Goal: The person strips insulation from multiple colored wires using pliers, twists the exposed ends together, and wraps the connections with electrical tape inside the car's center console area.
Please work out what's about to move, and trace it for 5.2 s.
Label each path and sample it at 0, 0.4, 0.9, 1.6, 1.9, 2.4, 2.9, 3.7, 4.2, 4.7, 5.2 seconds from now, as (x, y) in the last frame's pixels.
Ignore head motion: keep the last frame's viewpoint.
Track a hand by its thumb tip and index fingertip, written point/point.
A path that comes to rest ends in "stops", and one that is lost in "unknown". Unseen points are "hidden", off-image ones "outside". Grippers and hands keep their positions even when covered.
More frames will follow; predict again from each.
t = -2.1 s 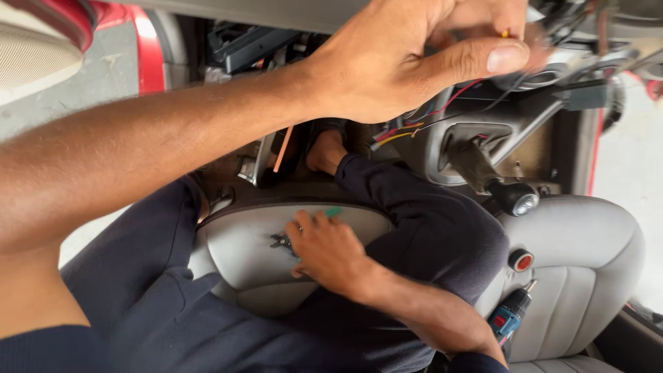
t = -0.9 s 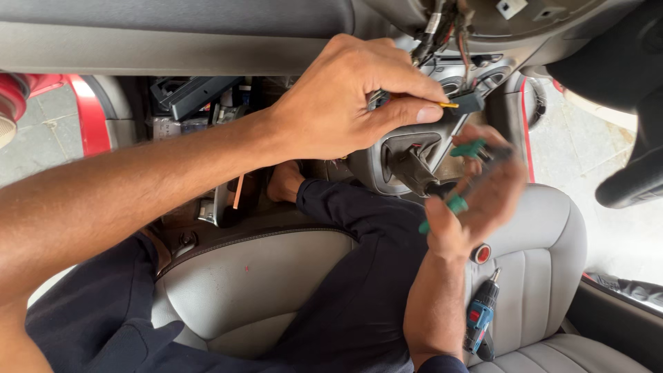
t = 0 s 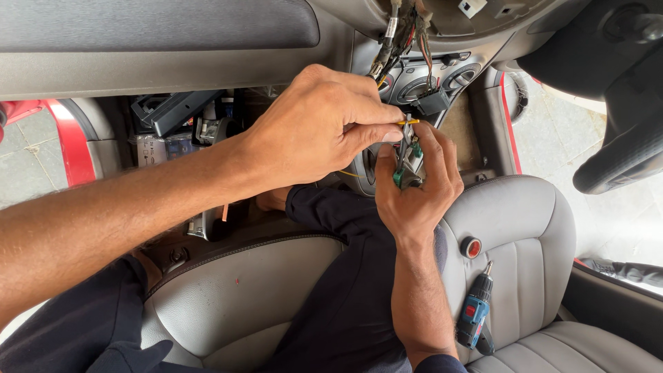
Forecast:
green-handled wire stripper pliers: (406, 155) (405, 154) (404, 150) (404, 150) (405, 150) (403, 148) (399, 152) (424, 165) (242, 295) (252, 296) (252, 296)
yellow wire: (408, 122) (407, 119) (406, 112) (406, 111) (406, 110) (406, 109) (388, 117) (383, 108) (349, 101) (365, 83) (368, 97)
multicolored wire harness with black connector: (312, 148) (312, 148) (312, 148) (312, 148) (312, 148) (312, 148) (312, 148) (312, 148) (312, 148) (312, 148) (310, 165)
left hand: (398, 136)/(403, 121) (388, 129)/(399, 122) (389, 126)/(396, 124) (390, 128)/(394, 124) (389, 127)/(393, 126) (391, 128)/(393, 125) (393, 143)/(389, 120) (394, 144)/(389, 107) (352, 112)/(367, 95) (364, 99)/(360, 86) (364, 106)/(371, 89)
right hand: (388, 145)/(414, 122) (390, 142)/(411, 122) (394, 143)/(412, 121) (391, 139)/(410, 121) (390, 140)/(410, 121) (389, 137)/(408, 121) (375, 155)/(383, 131) (392, 172)/(409, 138) (262, 336)/(247, 281) (314, 224)/(312, 209) (329, 185)/(311, 179)

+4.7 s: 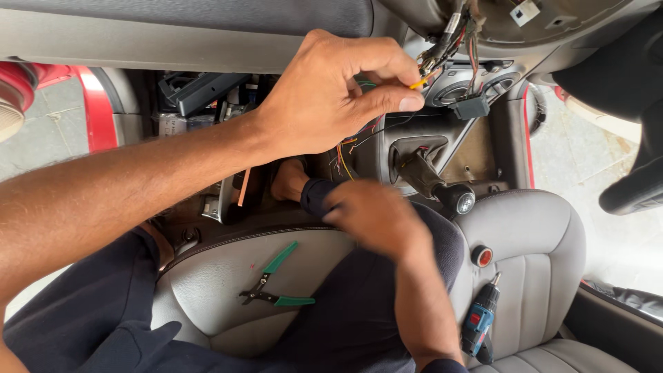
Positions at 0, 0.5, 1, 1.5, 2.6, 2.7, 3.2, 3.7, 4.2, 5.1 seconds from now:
yellow wire: (417, 84) (420, 99) (427, 98) (436, 128) (475, 101) (469, 98) (455, 121) (453, 123) (450, 128) (444, 131)
multicolored wire harness with black connector: (342, 157) (332, 161) (320, 174) (328, 195) (345, 196) (339, 198) (392, 181) (394, 178) (391, 179) (424, 177)
left hand: (415, 100)/(411, 86) (415, 107)/(424, 91) (415, 107)/(431, 93) (419, 135)/(433, 125) (464, 110)/(461, 118) (456, 106)/(457, 113) (443, 125)/(459, 116) (441, 124)/(454, 117) (438, 130)/(446, 125) (437, 135)/(438, 128)
right hand: (333, 220)/(330, 205) (346, 182)/(328, 174) (335, 180)/(314, 171) (354, 197)/(346, 183) (360, 186)/(368, 183) (362, 185)/(368, 182) (428, 156)/(433, 148) (431, 153)/(432, 148) (424, 150)/(427, 143) (409, 146)/(415, 135)

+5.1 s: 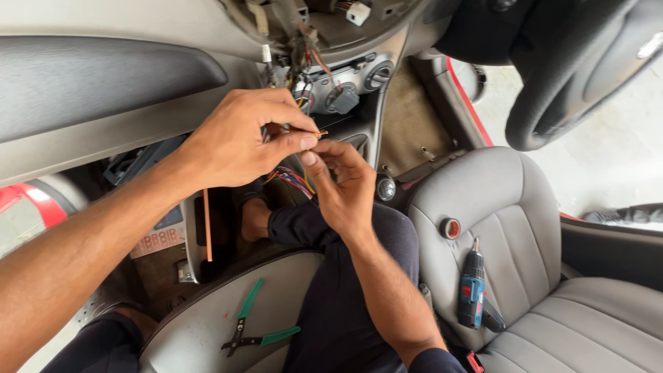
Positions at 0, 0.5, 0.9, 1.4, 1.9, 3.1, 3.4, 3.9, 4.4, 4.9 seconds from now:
yellow wire: (317, 135) (315, 136) (316, 142) (311, 147) (321, 142) (322, 145) (335, 148) (326, 143) (328, 147) (314, 139)
multicolored wire harness with black connector: (295, 180) (297, 179) (290, 185) (291, 179) (303, 178) (303, 177) (305, 177) (307, 178) (307, 184) (316, 180)
left hand: (310, 141)/(314, 134) (308, 143)/(308, 137) (308, 150)/(307, 146) (299, 150)/(299, 141) (301, 142)/(307, 137) (301, 144)/(310, 137) (311, 144)/(314, 137) (304, 144)/(312, 135) (317, 151)/(315, 142) (309, 148)/(322, 133)
right hand: (307, 157)/(310, 145) (323, 145)/(340, 135) (314, 146)/(321, 131) (324, 156)/(323, 155) (339, 153)/(346, 133) (328, 150)/(334, 146) (352, 144)/(336, 152) (333, 149)/(336, 143) (359, 150)/(348, 134) (330, 149)/(337, 144)

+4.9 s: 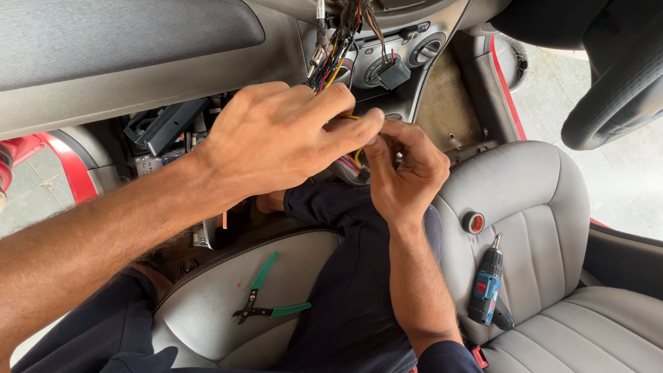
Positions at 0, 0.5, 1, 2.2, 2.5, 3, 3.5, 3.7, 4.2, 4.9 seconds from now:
yellow wire: (354, 117) (364, 125) (328, 108) (336, 116) (348, 118) (354, 116) (341, 116) (338, 113) (328, 116) (346, 116)
multicolored wire harness with black connector: (351, 164) (345, 160) (322, 153) (312, 167) (318, 176) (306, 184) (285, 161) (285, 164) (288, 162) (281, 167)
left hand: (351, 127)/(368, 111) (342, 113)/(374, 91) (274, 162)/(275, 129) (281, 170)/(295, 152) (289, 190)/(298, 175) (291, 197)/(302, 181) (278, 169)/(285, 157) (278, 164)/(288, 152) (278, 164)/(286, 152) (270, 155)/(277, 141)
right hand: (369, 130)/(377, 125) (364, 131)/(374, 122) (344, 139)/(353, 113) (337, 165)/(333, 144) (357, 165)/(347, 150) (366, 165)/(363, 151) (342, 150)/(355, 133) (332, 150)/(339, 119) (318, 163)/(343, 130) (335, 146)/(356, 125)

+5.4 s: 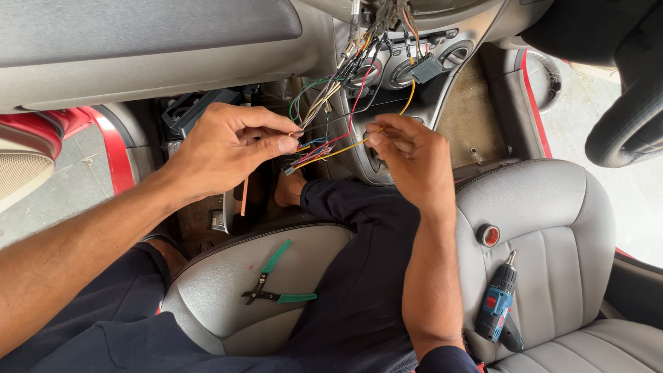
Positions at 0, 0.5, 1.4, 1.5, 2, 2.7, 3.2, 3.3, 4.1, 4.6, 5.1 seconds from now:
roll of black electrical tape: (488, 235) (488, 235) (488, 235) (488, 235) (488, 235) (488, 235) (488, 235) (472, 234) (431, 362) hidden hidden
yellow wire: (405, 107) (399, 108) (389, 107) (385, 104) (376, 104) (373, 117) (361, 132) (367, 128) (364, 121) (364, 118) (363, 113)
multicolored wire harness with black connector: (311, 155) (316, 166) (337, 183) (334, 182) (336, 198) (318, 211) (312, 218) (313, 216) (312, 213) (311, 211) (307, 206)
left hand: (292, 146)/(299, 132) (275, 123)/(281, 116) (299, 139)/(296, 111) (321, 147)/(321, 131) (355, 176)/(350, 161) (352, 180)/(352, 169) (342, 175)/(340, 164) (344, 176)/(343, 164) (339, 175)/(341, 157) (337, 170)/(341, 155) (336, 168)/(341, 155)
right hand: (373, 135)/(377, 118) (381, 154)/(380, 141) (383, 148)/(398, 132) (380, 149)/(391, 131) (376, 154)/(378, 138) (399, 206)/(418, 179) (465, 248)/(483, 238) (457, 240)/(471, 235) (417, 345)/(433, 341) outside outside

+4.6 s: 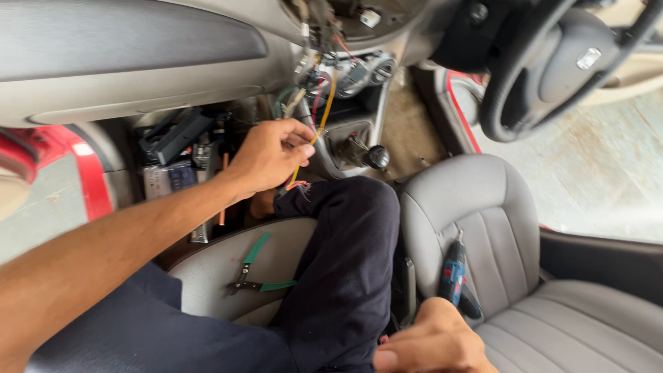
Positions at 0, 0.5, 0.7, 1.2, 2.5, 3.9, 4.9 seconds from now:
roll of black electrical tape: hidden hidden hidden hidden (337, 162) (308, 80) (307, 40)
yellow wire: (326, 111) (326, 108) (330, 106) (331, 110) (322, 106) (320, 94) (326, 100)
multicolored wire harness with black connector: (293, 185) (290, 183) (290, 183) (292, 186) (283, 181) (282, 154) hidden
left hand: (311, 150)/(313, 141) (310, 150)/(312, 142) (310, 149)/(314, 141) (311, 149)/(315, 139) (304, 138)/(304, 132) (294, 119)/(291, 115) (297, 145)/(305, 130)
right hand: (397, 348)/(408, 362) (399, 322)/(421, 349) (409, 324)/(422, 339) (418, 334)/(427, 350) (371, 170)/(370, 164) (312, 130)/(296, 131) (351, 152)/(326, 143)

